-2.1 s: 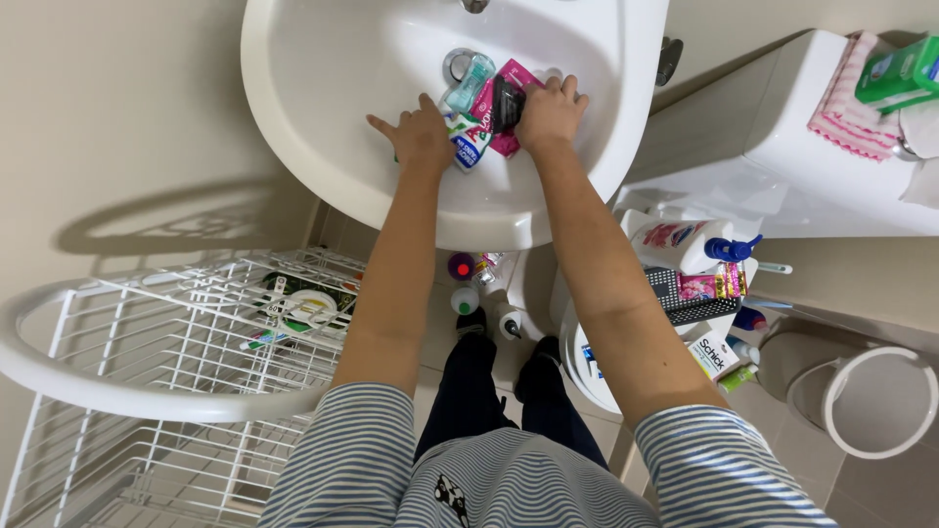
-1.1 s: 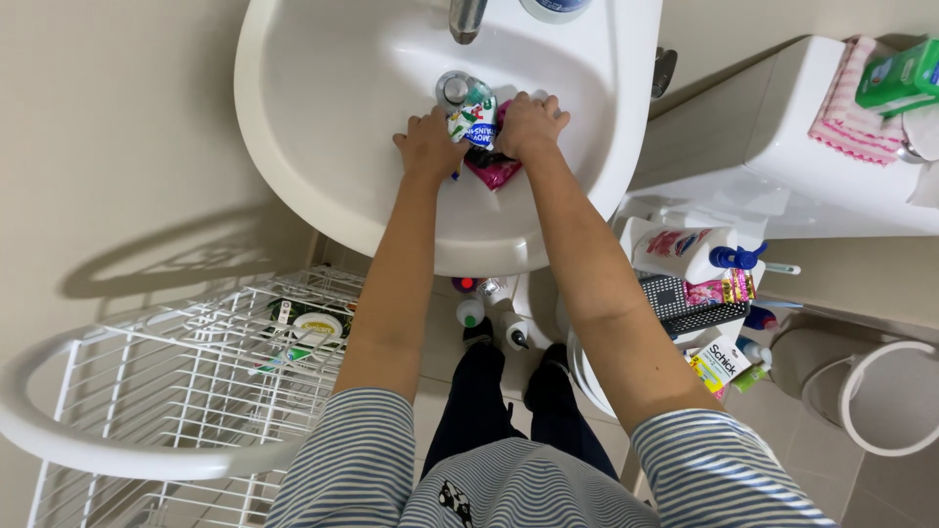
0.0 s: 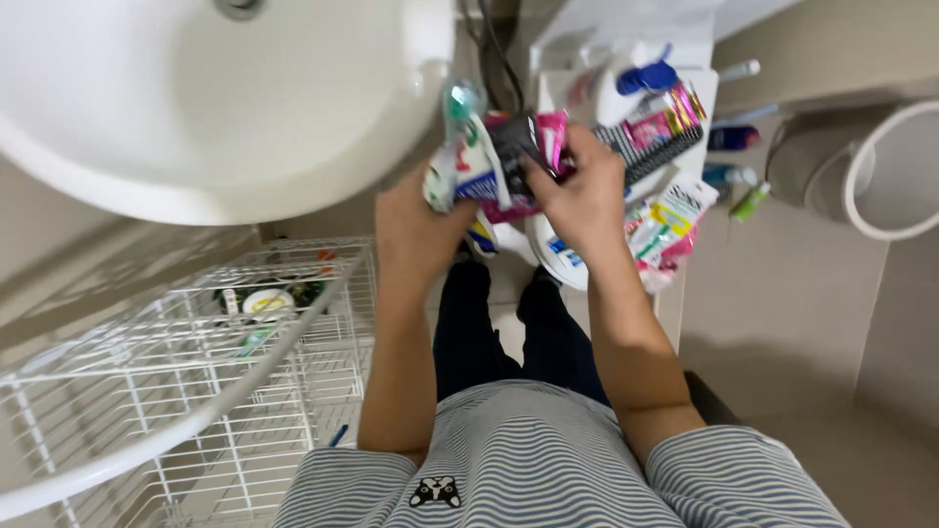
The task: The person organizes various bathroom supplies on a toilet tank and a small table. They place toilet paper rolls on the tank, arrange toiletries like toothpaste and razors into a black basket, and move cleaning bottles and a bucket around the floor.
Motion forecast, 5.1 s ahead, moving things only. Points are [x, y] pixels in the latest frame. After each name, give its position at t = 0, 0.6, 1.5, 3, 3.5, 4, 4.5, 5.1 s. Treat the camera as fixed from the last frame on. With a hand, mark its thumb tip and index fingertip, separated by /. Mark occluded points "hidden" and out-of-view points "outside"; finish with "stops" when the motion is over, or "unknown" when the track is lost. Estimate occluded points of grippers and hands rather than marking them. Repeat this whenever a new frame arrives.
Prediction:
green and white Ariel sachets: [467, 166] [663, 228] [687, 228] [644, 192] stops
small teal bottle: [464, 107] [561, 127] [648, 146] stops
pink Downy sachet: [543, 154] [704, 249] [686, 212] [672, 186] stops
red and black Downy sachet: [514, 148] [724, 233] [704, 214] [685, 187] stops
left hand: [475, 200]/[455, 158] [638, 258]/[618, 237] [632, 259]/[601, 236] [472, 261]/[479, 254] [402, 248]/[405, 237] [310, 158]/[310, 128] outside outside
right hand: [527, 165]/[535, 140] [693, 251]/[702, 244] [671, 230]/[697, 226] [503, 253]/[501, 253] [484, 266]/[485, 263] [403, 133]/[397, 128] outside outside

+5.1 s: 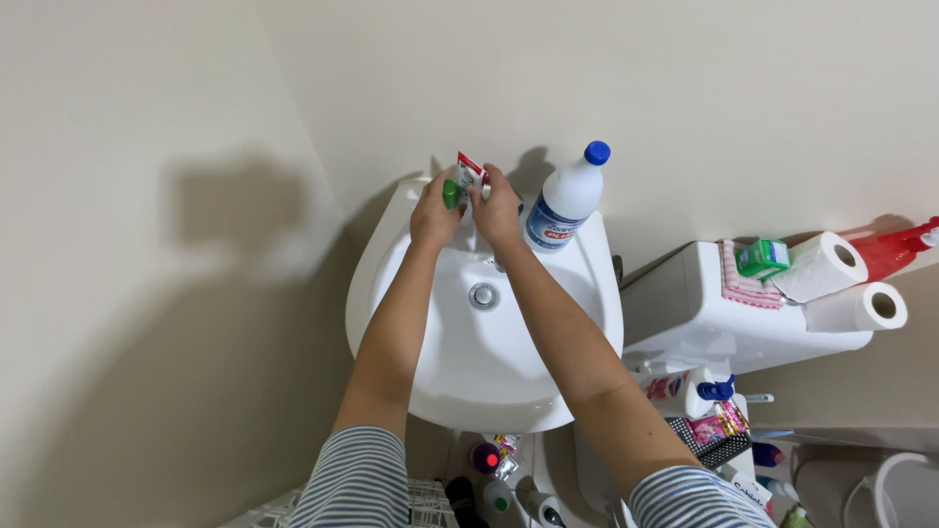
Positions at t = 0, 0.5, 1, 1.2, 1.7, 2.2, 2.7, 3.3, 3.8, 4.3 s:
small bottle with large green cap: [452, 195] [441, 217] [450, 277] [498, 302] [671, 379] outside outside [755, 513] [761, 509] [768, 514]
white and red toothpaste tube: [469, 175] [466, 213] [480, 293] [528, 327] [720, 432] outside outside [793, 516] [760, 492] [753, 484]
left hand: [464, 207]/[442, 170] [447, 228]/[440, 202] [450, 294]/[450, 267] [499, 319]/[498, 289] [667, 396]/[644, 374] outside/[712, 510] outside/[699, 527] [754, 526]/[743, 496] [759, 525]/[752, 500] outside/[762, 504]
right hand: [472, 187]/[486, 168] [473, 206]/[481, 209] [489, 286]/[496, 289] [540, 322]/[544, 323] [739, 432]/[736, 432] outside outside outside/[821, 524] [790, 504]/[786, 494] outside/[772, 511]

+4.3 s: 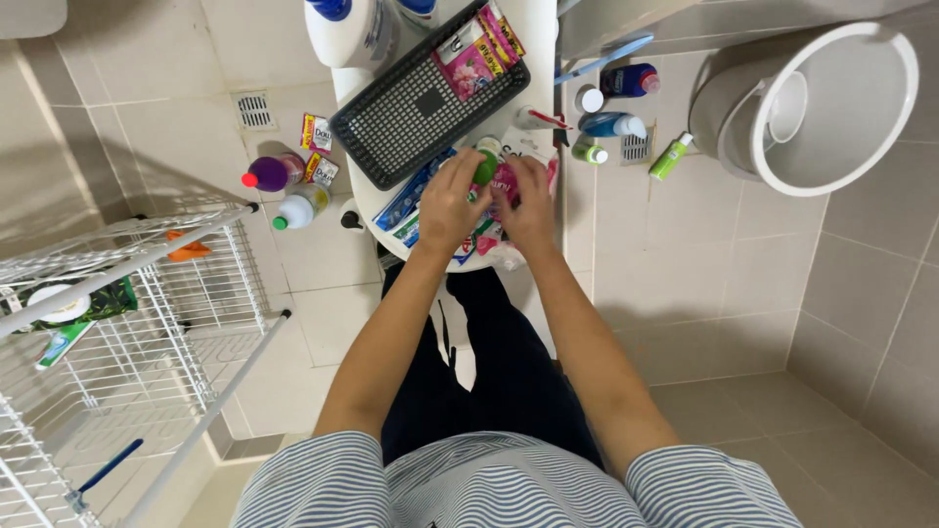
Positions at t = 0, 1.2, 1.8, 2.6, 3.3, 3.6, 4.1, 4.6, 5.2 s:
pink Downy sachet: [505, 185] [505, 185] [467, 188] [397, 79] [387, 62] stops
red and black Downy sachet: hidden hidden hidden hidden hidden hidden [495, 221] [478, 219] [410, 179]
small bottle with large green cap: [484, 164] [447, 128] stops
left hand: [482, 187]/[475, 154] [420, 222]/[416, 199] [409, 214]/[405, 191] [370, 189]/[365, 169] [419, 233]/[420, 216] [433, 239]/[433, 219] [448, 246]/[450, 224] [477, 265]/[476, 229] [415, 222]/[402, 194]
right hand: [502, 186]/[511, 155] [479, 165]/[505, 130] [490, 186]/[492, 182] [438, 79]/[439, 73] [477, 207]/[487, 174] [475, 192]/[483, 159] [531, 222]/[554, 198] [505, 227]/[516, 226] [442, 194]/[448, 200]

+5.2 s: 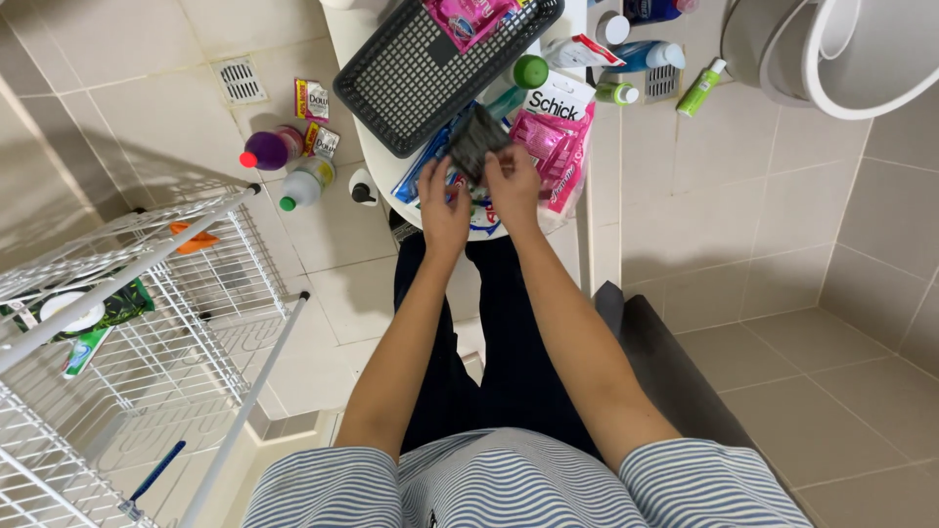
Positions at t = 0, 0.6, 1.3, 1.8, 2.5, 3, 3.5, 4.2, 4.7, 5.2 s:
red and black Downy sachet: [477, 141] [450, 143] stops
pink and silver Dove sachet: [538, 141] [538, 141] [495, 148] [428, 117] [420, 96] [463, 26] outside outside hidden hidden
pink and silver Dove sachet: hidden [541, 155] [477, 154] [415, 154] [377, 92] [366, 87] [393, 71] [429, 5] stops
left hand: [461, 188]/[446, 158] [464, 185]/[454, 156] [486, 176]/[482, 147] [428, 143]/[428, 134] [415, 121]/[424, 99] [402, 120]/[401, 111] [420, 107]/[432, 95] [432, 120]/[426, 89] [433, 135]/[431, 106] [435, 150]/[436, 124]
right hand: [490, 155]/[496, 161] [551, 149]/[565, 145] [493, 157]/[495, 140] [482, 121]/[479, 116] [450, 101]/[446, 89] [496, 47]/[503, 39] [462, 112]/[444, 76] [484, 54]/[501, 10] [453, 104]/[452, 83] [472, 116]/[457, 90]

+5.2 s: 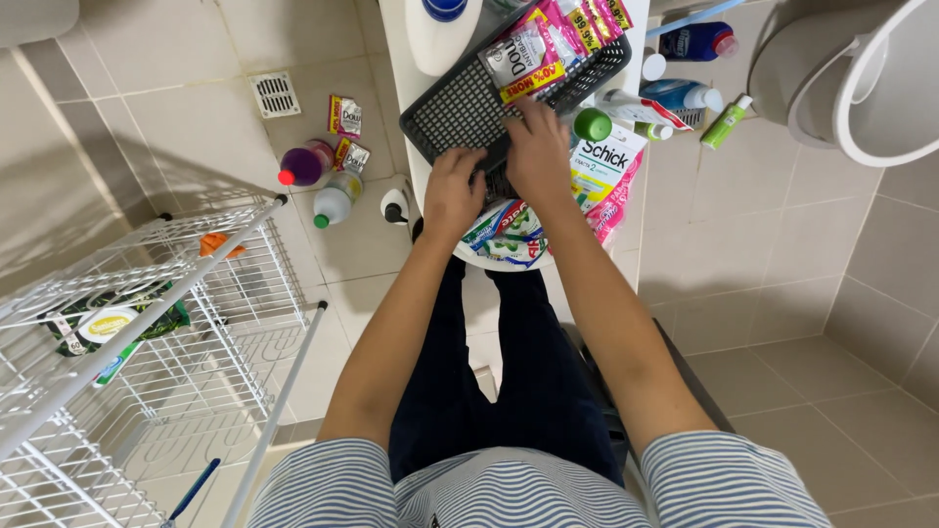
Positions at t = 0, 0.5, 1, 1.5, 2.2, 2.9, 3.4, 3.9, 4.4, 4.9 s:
red and black Downy sachet: [505, 180] [504, 179] [501, 163] [472, 122] [507, 81] [527, 62] stops
left hand: [478, 176]/[481, 152] [500, 228]/[495, 185] [478, 178]/[477, 171] [463, 145]/[461, 144] [478, 160]/[480, 148] [472, 171]/[477, 158] [467, 187]/[471, 171] [415, 228]/[420, 229] [354, 257]/[371, 272] [328, 235]/[317, 228]
right hand: [516, 145]/[505, 120] [518, 188]/[519, 179] [545, 175]/[543, 144] [485, 148]/[493, 108] [526, 80]/[531, 57] [500, 135]/[494, 88] [486, 166]/[481, 135] [452, 256]/[445, 242] [422, 277]/[414, 263] [367, 243]/[360, 221]

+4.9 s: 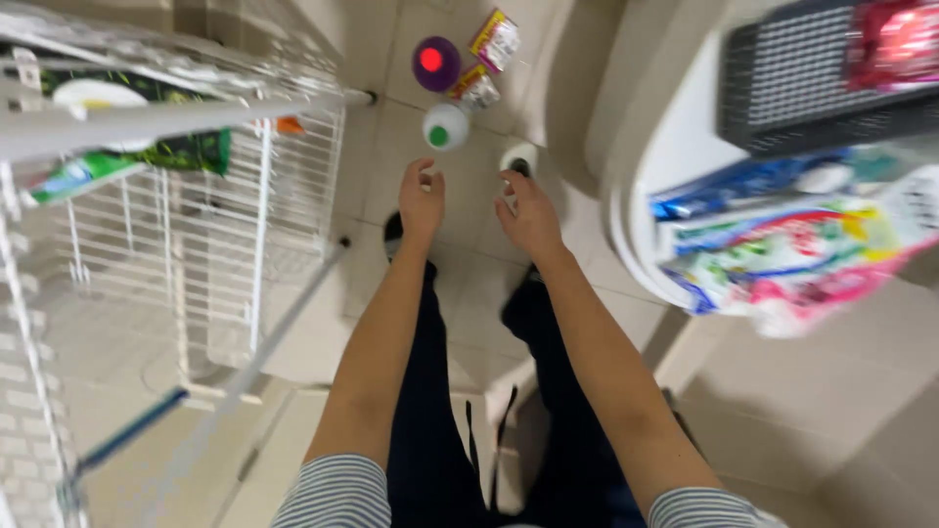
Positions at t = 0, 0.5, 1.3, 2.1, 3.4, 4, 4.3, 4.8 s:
purple bottle with red cap: [436, 63] [436, 63] [444, 93] [431, 110] stops
translucent white bottle with green cap: [445, 126] [468, 147] [564, 109] [554, 125] stops
pink and silver Dove sachet: [474, 89] [474, 89] [474, 89] [474, 89] [455, 154] [469, 133] [543, 165] [666, 231]
pink and silver Dove sachet: [496, 40] [496, 40] [496, 40] [496, 40] [505, 108] [532, 132] [627, 209] [838, 340]
left hand: [437, 175]/[429, 162] [459, 113]/[449, 67] [437, 99]/[430, 82] [467, 159]/[463, 134] [448, 161]/[436, 127] [475, 154]/[480, 139] [554, 192]/[550, 177] [670, 261]/[659, 243]
right hand: [495, 204]/[501, 176] [456, 176]/[462, 150] [569, 121]/[594, 103] [480, 144]/[499, 125] [484, 129]/[484, 122] [494, 171]/[495, 165] [548, 237]/[547, 231] [674, 344]/[674, 330]

